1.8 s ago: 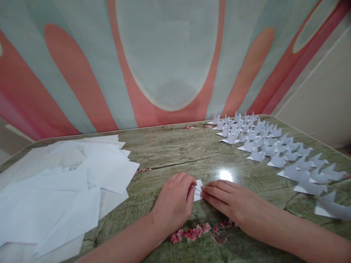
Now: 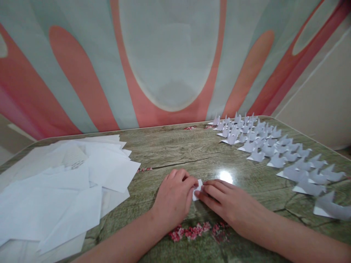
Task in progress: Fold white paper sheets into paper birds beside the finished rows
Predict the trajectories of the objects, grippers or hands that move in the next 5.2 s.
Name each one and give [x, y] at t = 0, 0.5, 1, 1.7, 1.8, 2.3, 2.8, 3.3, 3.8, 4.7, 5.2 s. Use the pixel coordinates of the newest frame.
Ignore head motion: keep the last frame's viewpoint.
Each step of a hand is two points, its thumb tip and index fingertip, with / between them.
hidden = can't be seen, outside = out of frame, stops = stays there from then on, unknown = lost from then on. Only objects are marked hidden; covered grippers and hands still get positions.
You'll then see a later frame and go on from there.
left hand: [193, 189]/[197, 188] [192, 189]/[197, 188] [192, 188]/[197, 187] [201, 208]/[203, 192] [201, 208]/[201, 192] [197, 201]/[196, 192] [196, 195]/[191, 184] [196, 196]/[195, 180] [196, 195]/[199, 198] [195, 197]/[195, 199] [195, 192]/[196, 196]
right hand: [209, 208]/[196, 196] [212, 207]/[199, 197] [217, 205]/[203, 198] [216, 210]/[200, 198] [217, 209]/[200, 198] [214, 204]/[203, 199] [212, 201]/[202, 202] [206, 196]/[206, 189] [208, 194]/[205, 197] [206, 196]/[204, 199] [206, 194]/[207, 198]

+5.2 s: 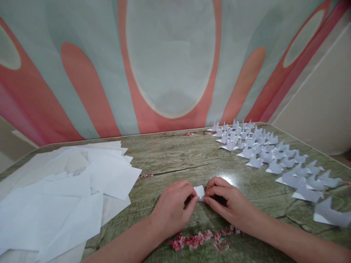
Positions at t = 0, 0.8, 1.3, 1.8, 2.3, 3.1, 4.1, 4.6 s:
right hand: [207, 200]/[208, 205] [221, 204]/[202, 203] [207, 194]/[206, 196] [208, 197]/[207, 199] [207, 198]/[206, 200] [207, 198]/[206, 200] [204, 198]/[206, 200] [204, 198]/[204, 198]

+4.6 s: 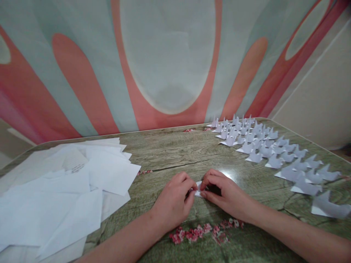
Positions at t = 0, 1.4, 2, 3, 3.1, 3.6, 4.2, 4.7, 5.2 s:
left hand: [193, 192]/[198, 194] [198, 209]/[197, 193] [196, 210]/[197, 195] [208, 227]/[199, 198] [207, 224]/[199, 195] [196, 204]/[198, 190] [193, 197]/[197, 195] [193, 197]/[198, 195] [198, 209]/[201, 193]
right hand: [203, 193]/[203, 193] [207, 206]/[196, 196] [213, 206]/[202, 197] [211, 203]/[201, 201] [210, 207]/[200, 203] [212, 189]/[198, 183] [205, 191]/[200, 193] [202, 187]/[202, 191] [202, 186]/[202, 189]

